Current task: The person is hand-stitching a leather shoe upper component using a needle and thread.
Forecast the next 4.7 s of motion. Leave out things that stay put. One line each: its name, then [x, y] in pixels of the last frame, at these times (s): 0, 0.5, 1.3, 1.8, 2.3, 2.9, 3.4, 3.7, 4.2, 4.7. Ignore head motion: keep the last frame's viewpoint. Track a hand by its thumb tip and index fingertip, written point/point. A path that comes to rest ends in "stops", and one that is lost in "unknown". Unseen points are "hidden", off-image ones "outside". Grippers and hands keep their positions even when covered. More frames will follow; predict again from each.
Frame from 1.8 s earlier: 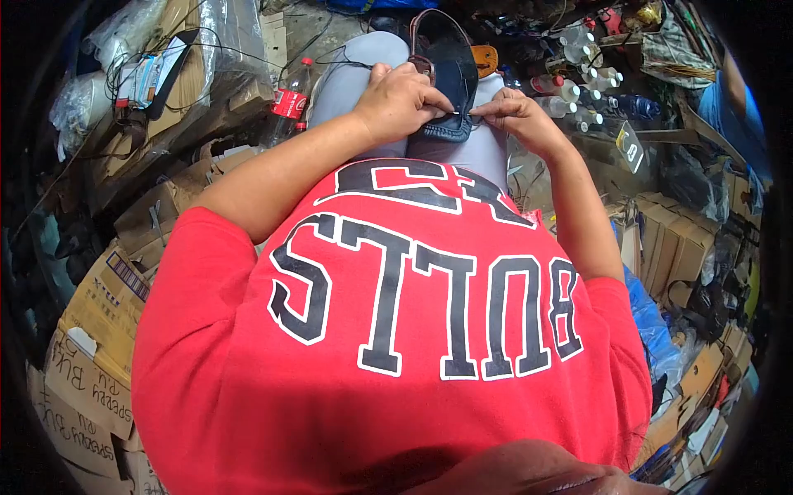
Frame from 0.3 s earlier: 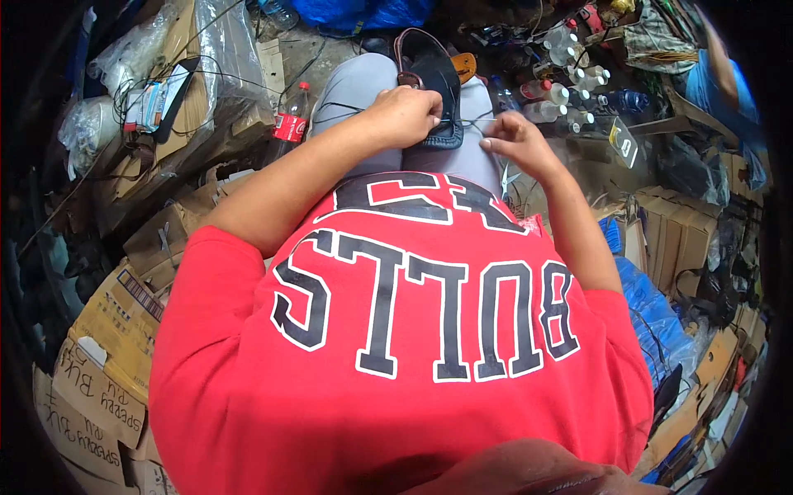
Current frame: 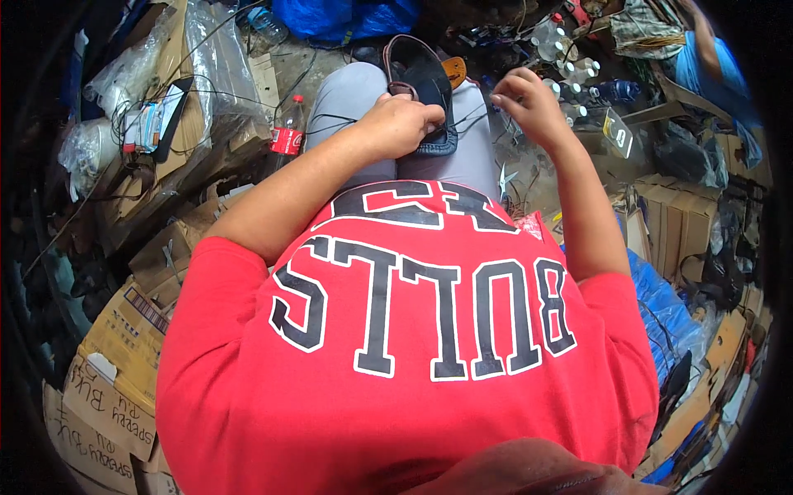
dark leather shoe upper: [425, 92] [418, 93] [418, 93] [413, 99] [409, 96] [409, 96] [418, 100] [415, 100] stops
sewing needle with black thread: hidden hidden [443, 86] hidden hidden [595, 190] [456, 114] [452, 124] [444, 128] [435, 128]
left hand: [428, 128]/[430, 123] [417, 129]/[417, 127] [417, 131]/[422, 129] [347, 145]/[351, 139] [440, 158]/[434, 160] [197, 119]/[191, 112] [439, 120]/[436, 102] [437, 122]/[436, 109] [430, 125]/[442, 120] [423, 122]/[436, 111]
right hand: [495, 100]/[498, 95] [467, 127]/[465, 125] [467, 101]/[458, 80] [429, 137]/[436, 121] [528, 116]/[491, 112] [595, 195]/[594, 190] [471, 113]/[463, 105] [466, 127]/[458, 121] [465, 139]/[454, 131] [458, 132]/[447, 130]

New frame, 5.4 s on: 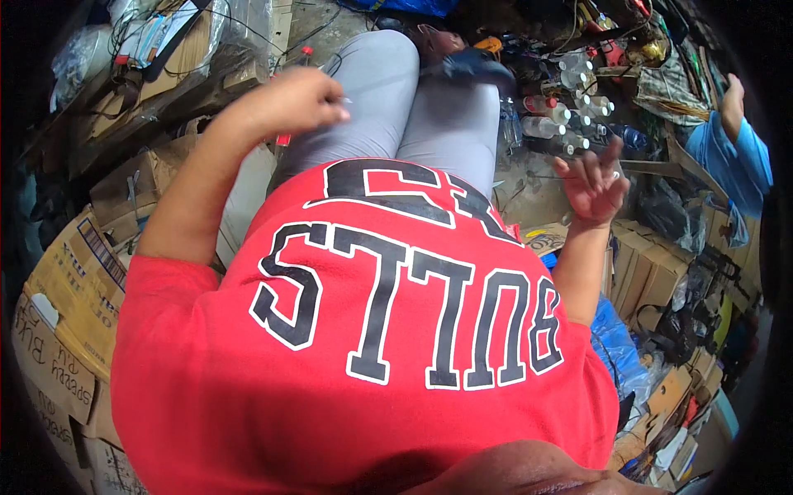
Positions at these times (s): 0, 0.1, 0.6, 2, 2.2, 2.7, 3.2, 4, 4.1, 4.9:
dark leather shoe upper: [461, 62] [455, 49] [446, 57] [446, 69] [446, 69] [446, 69] [446, 69] [436, 90] [434, 86] [441, 80]
sewing needle with black thread: hidden hidden hidden hidden hidden hidden hidden hidden [525, 127] [498, 119]
left hand: [339, 113]/[333, 106] [343, 80]/[328, 80] outside [273, 25]/[255, 57] outside/[252, 22] [341, 2]/[336, 24] [404, 83]/[418, 59] [453, 106]/[458, 81] [445, 105]/[449, 81] [429, 108]/[426, 99]
right hand: [626, 184]/[608, 139] [634, 195]/[627, 152] [526, 160]/[525, 175] [481, 190]/[499, 196] [498, 183]/[506, 195] [584, 141]/[577, 129] [536, 92]/[522, 96] [500, 140]/[505, 155] [523, 141]/[522, 154] [457, 105]/[474, 101]

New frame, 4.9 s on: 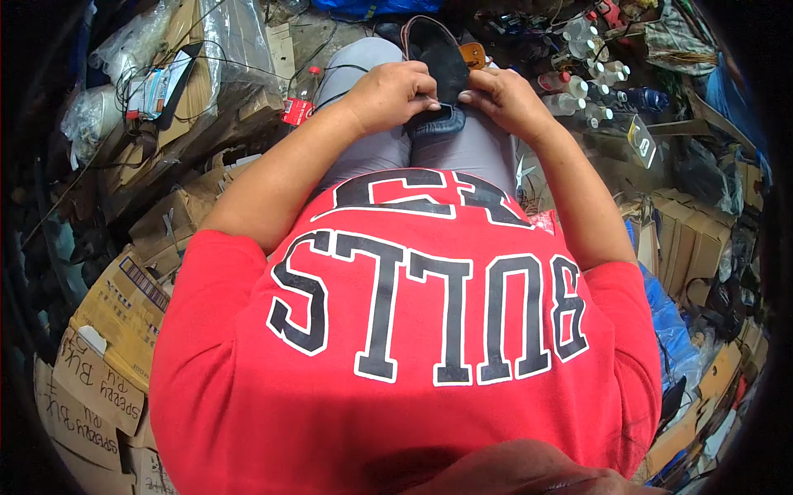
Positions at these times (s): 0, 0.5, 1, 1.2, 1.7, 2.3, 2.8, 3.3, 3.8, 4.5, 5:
dark leather shoe upper: [439, 77] [441, 83] [440, 82] [440, 83] [440, 82] [440, 82] [439, 82] [430, 83] [390, 107] stops
sewing needle with black thread: [505, 105] [490, 104] [477, 102] [476, 104] [470, 110] [462, 115] [461, 113] hidden hidden hidden hidden
left hand: [434, 106]/[429, 98] [460, 113]/[453, 101] [458, 110]/[455, 102] [459, 110]/[455, 103] [459, 109]/[457, 103] [450, 116]/[461, 111] [451, 108]/[461, 95] [414, 123]/[420, 110] [339, 38]/[373, 67] [293, 76]/[295, 119] [258, 115]/[256, 97]
right hand: [462, 98]/[479, 90] [498, 94]/[492, 93] [491, 108]/[485, 97] [490, 108]/[484, 99] [481, 115]/[475, 105] [491, 123]/[477, 118] [478, 118]/[472, 114] [627, 132]/[600, 118] [627, 169]/[609, 141] [539, 151]/[550, 159] [585, 137]/[572, 134]

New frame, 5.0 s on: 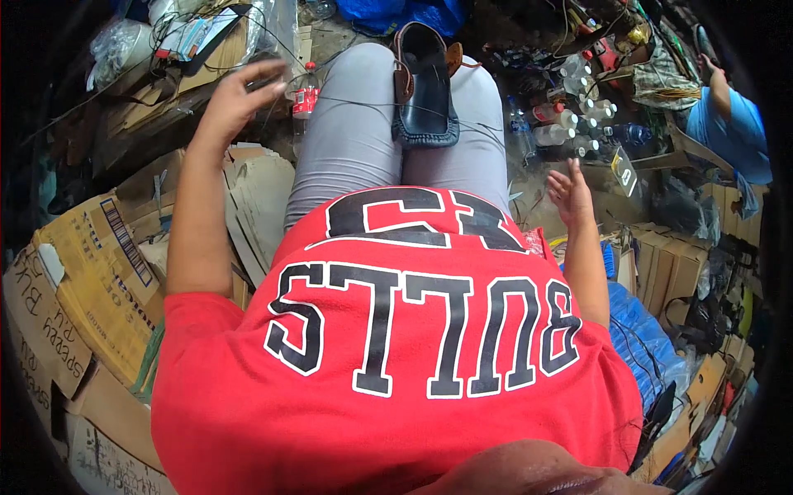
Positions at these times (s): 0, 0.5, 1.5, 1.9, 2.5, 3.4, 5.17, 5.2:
dark leather shoe upper: [425, 87] [438, 98] [456, 103] stops
sewing needle with black thread: hidden hidden hidden [526, 144] [488, 136] [479, 133] [471, 135] [471, 136]
left hand: [290, 81]/[290, 67] [457, 97]/[445, 80] [485, 116]/[461, 104] [483, 112]/[466, 105] [464, 122]/[472, 119] [462, 128]/[473, 122] [424, 129]/[443, 129] [425, 130]/[443, 129]
right hand: [575, 157]/[562, 158] [464, 121]/[479, 128] [496, 159]/[512, 174] [533, 162]/[542, 181] [509, 149]/[498, 137] [498, 146]/[485, 134] [507, 146]/[480, 136] [507, 146]/[480, 135]

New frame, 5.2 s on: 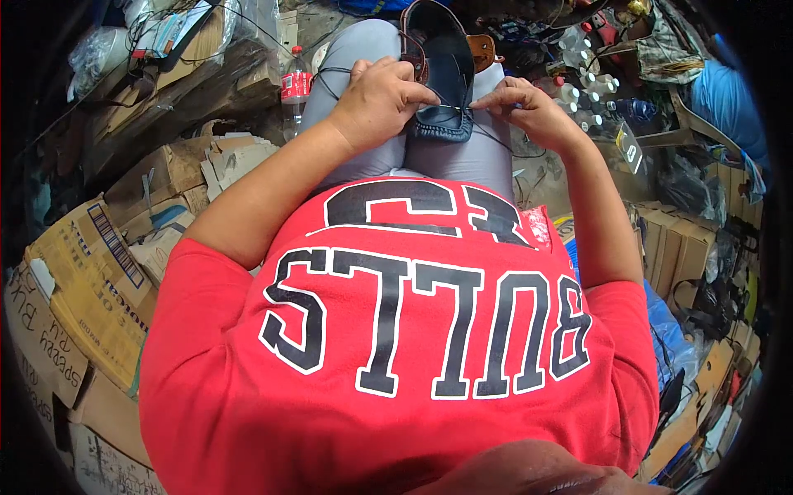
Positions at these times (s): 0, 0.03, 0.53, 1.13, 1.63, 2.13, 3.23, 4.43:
dark leather shoe upper: [441, 74] [441, 74] [440, 72] [441, 70] [439, 70] [442, 69] [424, 69] [435, 68]
sewing needle with black thread: [466, 108] [466, 108] [463, 105] [461, 98] hidden hidden hidden [451, 68]
left hand: [414, 103]/[434, 101] [415, 103]/[434, 102] [431, 107]/[444, 103] [453, 111]/[447, 96] [440, 105]/[438, 99] [444, 101]/[445, 97] [390, 110]/[400, 105] [402, 89]/[401, 84]
right hand: [506, 117]/[476, 107] [505, 118]/[475, 107] [493, 123]/[474, 104] [481, 113]/[470, 97] [472, 113]/[478, 111] [513, 139]/[517, 133] [534, 108]/[526, 104] [483, 75]/[469, 64]

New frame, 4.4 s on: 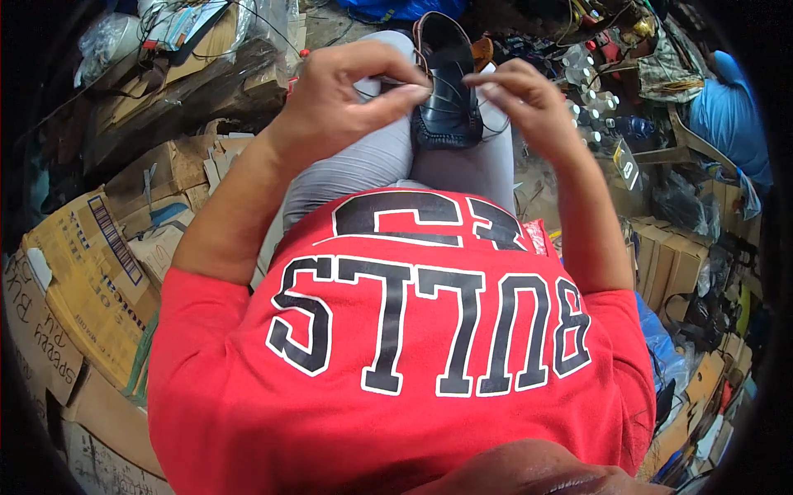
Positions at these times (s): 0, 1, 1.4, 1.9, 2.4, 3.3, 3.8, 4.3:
sewing needle with black thread: [458, 82] [476, 106] [481, 114] [475, 117] [466, 120] hidden hidden hidden
left hand: [413, 102]/[412, 97] [439, 105]/[453, 76] [465, 110]/[470, 84] [460, 113]/[469, 95] [446, 116]/[466, 108] [407, 134]/[416, 110] [414, 34]/[411, 76] [312, 17]/[324, 42]
right hand: [489, 90]/[476, 79] [525, 122]/[508, 108] [502, 117]/[492, 111] [492, 123]/[482, 115] [493, 128]/[477, 123] [591, 128]/[576, 126] [528, 148]/[531, 154] [570, 156]/[555, 157]

